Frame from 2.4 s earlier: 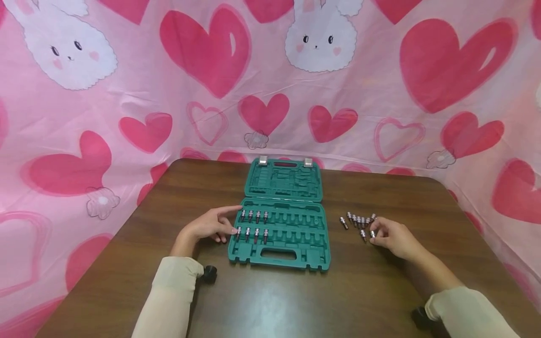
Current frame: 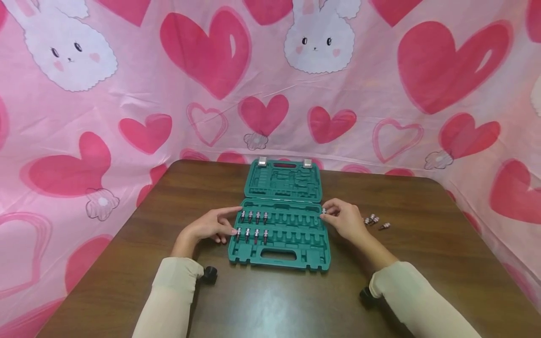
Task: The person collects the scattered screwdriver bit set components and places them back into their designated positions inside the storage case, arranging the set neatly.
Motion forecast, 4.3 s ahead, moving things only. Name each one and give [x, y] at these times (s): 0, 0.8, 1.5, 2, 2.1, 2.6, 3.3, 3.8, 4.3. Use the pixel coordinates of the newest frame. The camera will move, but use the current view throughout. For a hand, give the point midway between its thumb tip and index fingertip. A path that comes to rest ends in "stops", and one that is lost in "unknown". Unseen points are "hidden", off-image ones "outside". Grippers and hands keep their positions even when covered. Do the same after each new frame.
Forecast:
silver bit socket: [324, 212] [302, 215] [285, 213] [281, 211] [278, 212] [275, 214] stops
right hand: [323, 214] [300, 218] [283, 216] [277, 214] [276, 215] stops

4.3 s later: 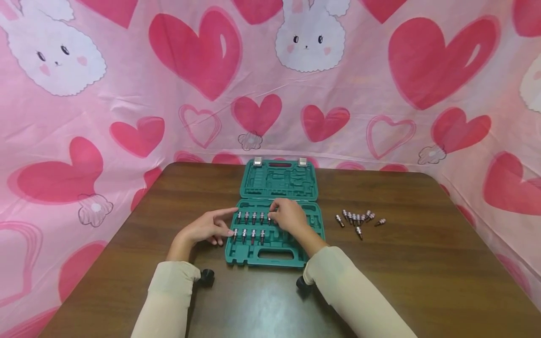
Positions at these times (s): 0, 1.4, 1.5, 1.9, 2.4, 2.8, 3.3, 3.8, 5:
silver bit socket: [359, 232] [359, 232] [359, 232] [359, 232] [359, 232] hidden hidden hidden [374, 230]
right hand: [269, 215] [280, 220] [284, 219] [298, 223] [313, 225] [322, 228] [336, 234] [352, 231] [377, 236]

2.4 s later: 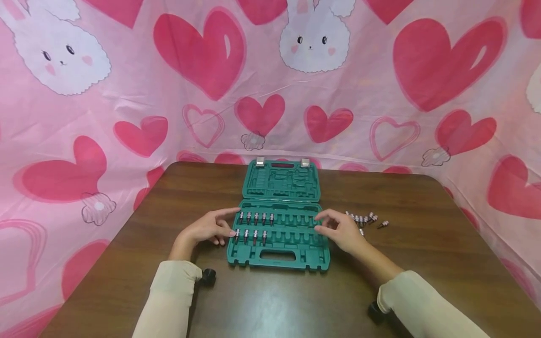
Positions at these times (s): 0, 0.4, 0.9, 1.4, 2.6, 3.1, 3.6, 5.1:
silver bit socket: [362, 232] hidden hidden hidden [377, 232] [376, 233] [373, 231] [336, 211]
right hand: [315, 226] [325, 229] [338, 236] [355, 232] [379, 238] [378, 237] [374, 235] [335, 213]

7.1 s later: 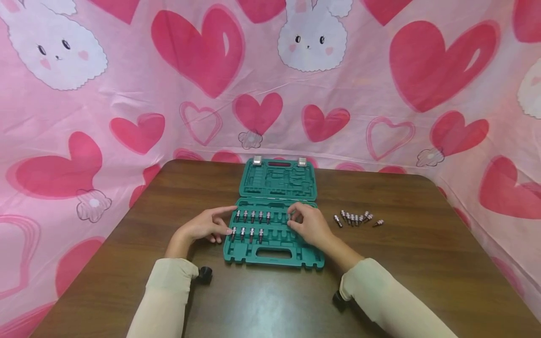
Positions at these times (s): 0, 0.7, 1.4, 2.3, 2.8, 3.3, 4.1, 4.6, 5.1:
silver bit socket: [289, 218] [277, 222] [270, 227] [270, 230] [270, 232] stops
right hand: [288, 220] [275, 225] [268, 230] [267, 233] [268, 234] [269, 229] [270, 229] [271, 230] [284, 225]

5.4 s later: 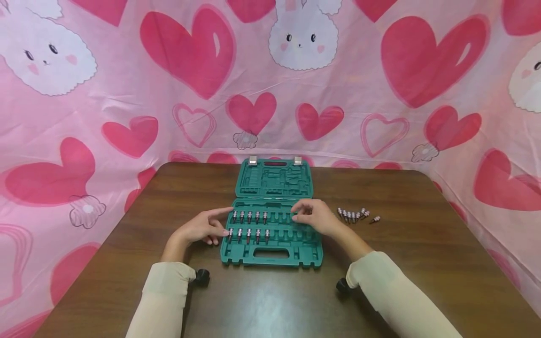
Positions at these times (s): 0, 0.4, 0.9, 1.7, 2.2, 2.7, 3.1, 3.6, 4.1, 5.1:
silver bit socket: [375, 220] [375, 220] [375, 220] hidden hidden hidden hidden [376, 217] [376, 216] [358, 206]
right hand: [292, 216] [306, 206] [324, 203] [352, 204] [363, 208] [369, 213] [373, 217] [376, 219] [378, 218] [358, 208]

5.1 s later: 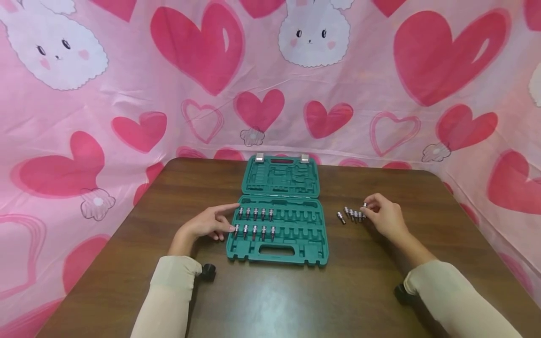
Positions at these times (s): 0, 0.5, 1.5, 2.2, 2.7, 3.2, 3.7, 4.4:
silver bit socket: [365, 206] [350, 202] [323, 204] [303, 208] [290, 209] [284, 209] [281, 209] [279, 210]
right hand: [366, 208] [350, 205] [322, 207] [301, 210] [288, 212] [281, 212] [278, 212] [276, 212]

